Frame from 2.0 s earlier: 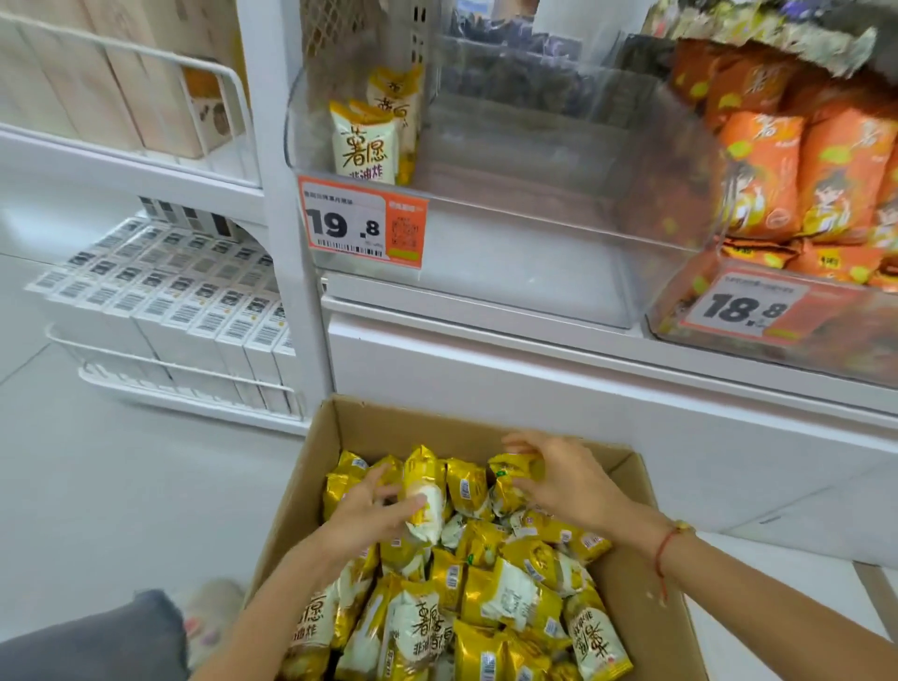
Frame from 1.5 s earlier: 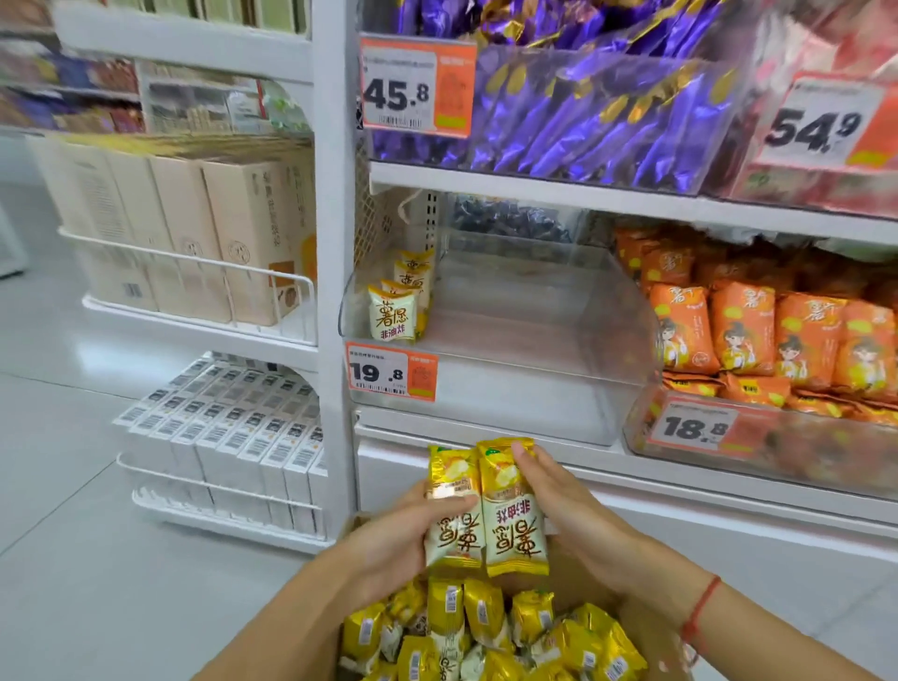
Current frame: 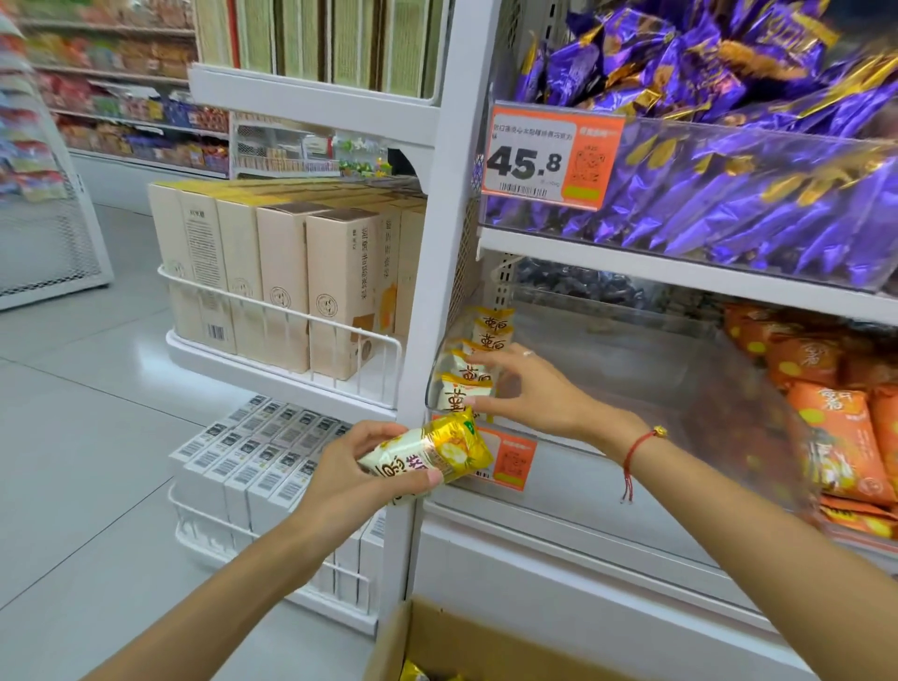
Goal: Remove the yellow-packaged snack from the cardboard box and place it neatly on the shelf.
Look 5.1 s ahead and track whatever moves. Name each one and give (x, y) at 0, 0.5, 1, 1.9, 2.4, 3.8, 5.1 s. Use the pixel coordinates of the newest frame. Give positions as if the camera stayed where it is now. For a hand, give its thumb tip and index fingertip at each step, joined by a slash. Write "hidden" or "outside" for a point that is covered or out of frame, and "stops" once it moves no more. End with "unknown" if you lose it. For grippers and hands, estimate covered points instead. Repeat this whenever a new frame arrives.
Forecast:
yellow and white snack packet: (428, 452) (433, 434) (465, 426) (531, 341) (529, 349) (533, 341) (533, 341)
yellow and white snack packet: hidden hidden hidden hidden hidden outside (593, 353)
yellow and white snack packet: hidden hidden hidden hidden hidden outside (481, 394)
left hand: (434, 483)/(411, 438) (444, 461)/(420, 412) (481, 461)/(445, 362) (445, 350)/(418, 294) (442, 351)/(417, 296) outside (498, 389)/(481, 368)
right hand: (466, 400)/(465, 353) (464, 397)/(463, 360) (489, 405)/(463, 382) (513, 359)/(534, 349) (510, 350)/(539, 349) outside (588, 351)/(586, 341)

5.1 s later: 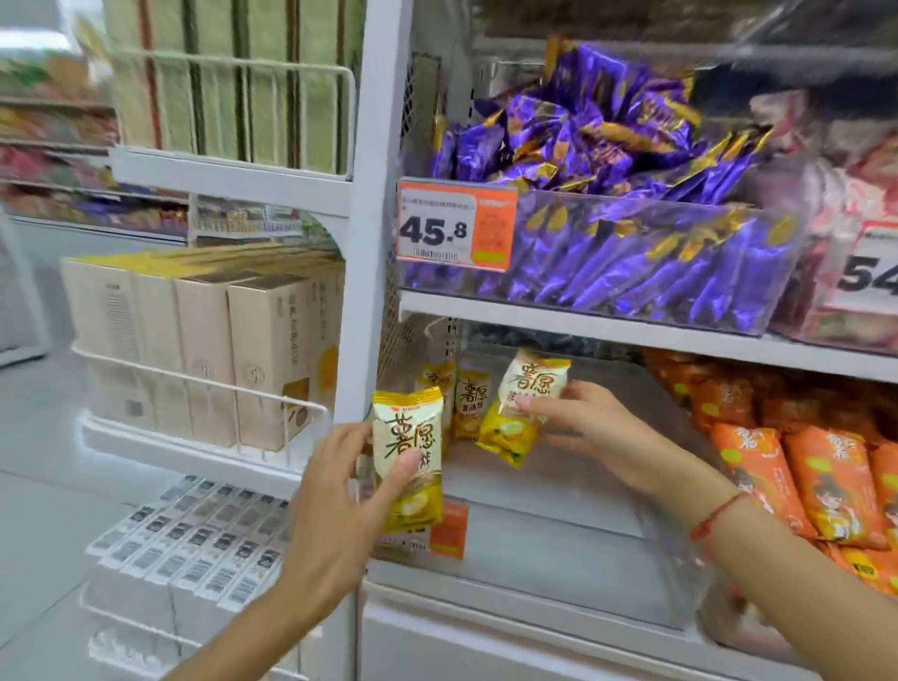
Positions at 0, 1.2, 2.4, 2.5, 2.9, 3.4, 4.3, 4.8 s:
yellow and white snack packet: (523, 404) hidden (473, 392) stops
yellow and white snack packet: (407, 456) (471, 432) (462, 427) stops
yellow and white snack packet: outside outside outside outside outside outside outside (640, 666)
yellow and white snack packet: outside outside outside outside outside outside outside (466, 597)
left hand: (412, 454)/(404, 431) (458, 441)/(441, 402) (410, 498)/(389, 433) (426, 545)/(421, 515) outside outside outside (480, 564)/(501, 576)
right hand: (514, 403)/(516, 393) (461, 425)/(447, 414) (492, 507)/(485, 468) (521, 593)/(511, 572) outside outside outside (636, 638)/(614, 611)

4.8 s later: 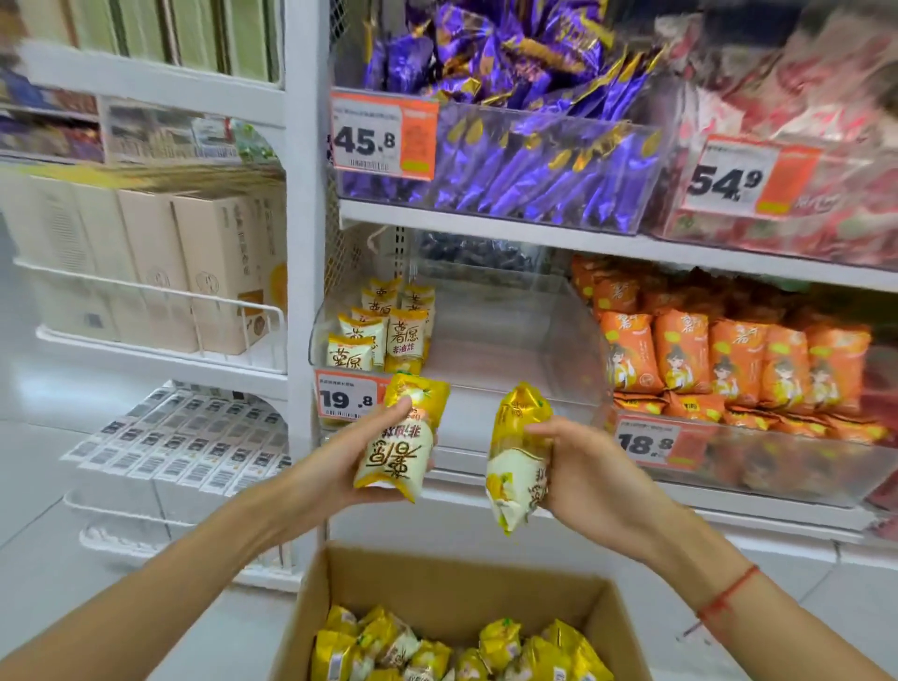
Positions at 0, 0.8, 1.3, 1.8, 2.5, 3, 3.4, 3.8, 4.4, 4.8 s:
yellow and white snack packet: (516, 456) (457, 346) (410, 361) (405, 349) (405, 340) stops
yellow and white snack packet: (401, 437) (314, 344) (327, 341) (324, 340) (374, 320) (407, 352) (403, 365) stops
left hand: (409, 407)/(430, 424) (337, 353)/(316, 334) (342, 359)/(311, 338) (336, 357)/(303, 334) (391, 338)/(350, 293) (365, 342)/(294, 276) (371, 381)/(308, 281) (376, 385)/(308, 280) (372, 380)/(311, 286) (370, 373)/(315, 298)
right hand: (511, 433)/(503, 428) (429, 358)/(448, 360) (419, 377)/(423, 328) (406, 359)/(396, 312) (397, 296)/(391, 282) (402, 355)/(418, 355) (393, 358)/(395, 351) (378, 352)/(387, 347) (375, 348)/(386, 319) (398, 339)/(406, 313)

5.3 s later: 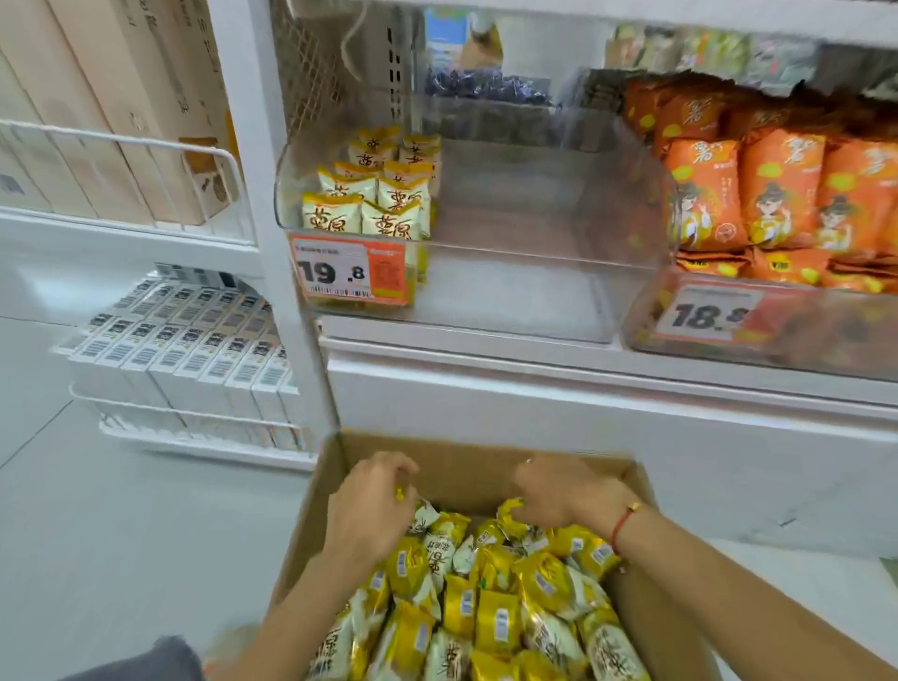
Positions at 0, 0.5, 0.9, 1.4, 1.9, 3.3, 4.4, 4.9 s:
yellow and white snack packet: hidden (506, 517) (492, 517) (498, 403) (532, 160) hidden (458, 149) (458, 149)
yellow and white snack packet: hidden hidden (436, 546) (445, 423) (409, 187) (400, 126) (464, 195) (460, 202)
left hand: (411, 478)/(422, 461) (433, 556)/(410, 527) (447, 554)/(426, 513) (434, 390)/(463, 378) (386, 112)/(428, 126) (376, 101)/(387, 96) (377, 202)/(384, 207) (373, 199)/(385, 205)
right hand: (510, 507)/(515, 490) (493, 563)/(518, 543) (506, 542)/(506, 504) (484, 453)/(500, 387) (523, 141)/(496, 168) (431, 79)/(404, 130) (450, 191)/(468, 192) (447, 195)/(459, 200)

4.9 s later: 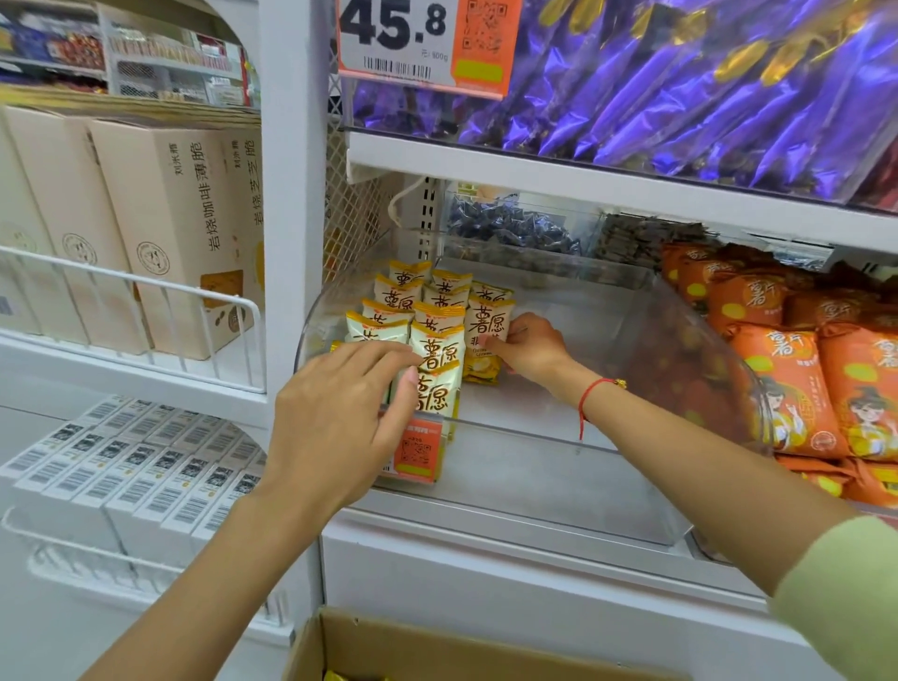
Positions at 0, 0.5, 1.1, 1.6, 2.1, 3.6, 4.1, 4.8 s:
yellow and white snack packet: hidden hidden outside outside outside (627, 341) (519, 360) (480, 357)
yellow and white snack packet: hidden hidden outside outside outside (426, 316) (417, 328) (414, 322)
left hand: (409, 366)/(417, 363) (440, 393)/(432, 365) outside outside outside (445, 284)/(434, 295) (432, 307)/(407, 288) (425, 308)/(410, 298)
right hand: (476, 336)/(487, 339) (550, 415)/(542, 403) outside outside outside (568, 323)/(567, 341) (510, 377)/(514, 339) (475, 356)/(504, 335)

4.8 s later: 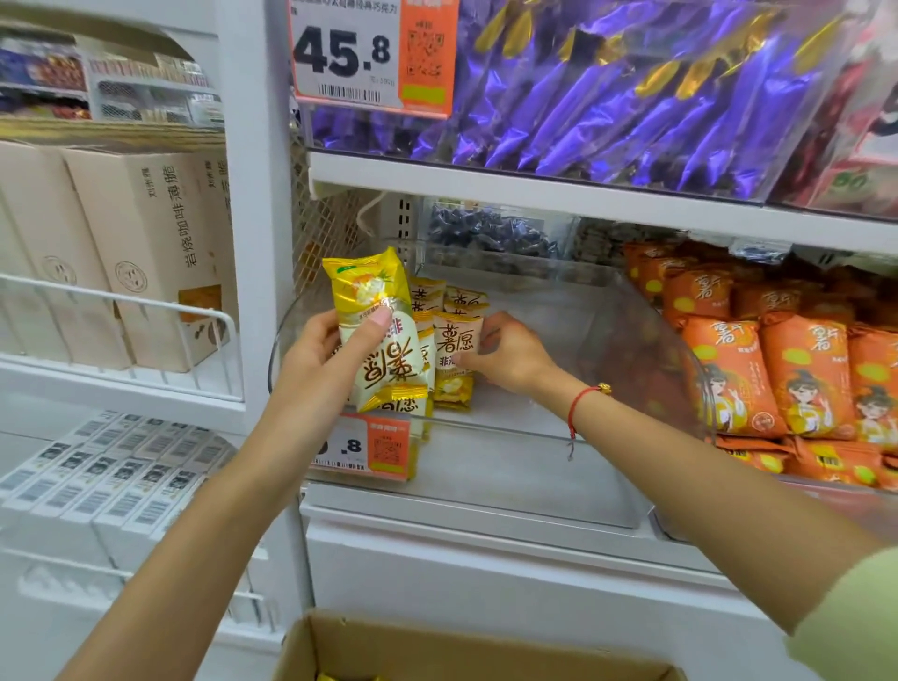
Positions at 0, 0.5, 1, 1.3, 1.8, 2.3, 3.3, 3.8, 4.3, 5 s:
yellow and white snack packet: (455, 358) (461, 325) stops
yellow and white snack packet: (376, 326) (461, 302) (462, 363) (464, 378) stops
yellow and white snack packet: hidden hidden hidden hidden hidden hidden outside (450, 643) (441, 345) (454, 425)
yellow and white snack packet: hidden hidden hidden hidden hidden hidden outside (528, 663) (631, 472) (626, 403)
left hand: (386, 312)/(377, 304) (469, 307)/(452, 292) (377, 417)/(376, 391) (378, 424)/(377, 396) (378, 427)/(374, 392) (390, 652)/(408, 635) outside (441, 649)/(451, 614) (430, 374)/(392, 313) (485, 370)/(473, 358)
right hand: (449, 357)/(478, 336) (510, 322)/(479, 299) (451, 347)/(465, 317) (458, 394)/(465, 332) (456, 396)/(465, 321) outside outside (505, 620)/(491, 598) (612, 425)/(600, 427) (609, 388)/(604, 358)

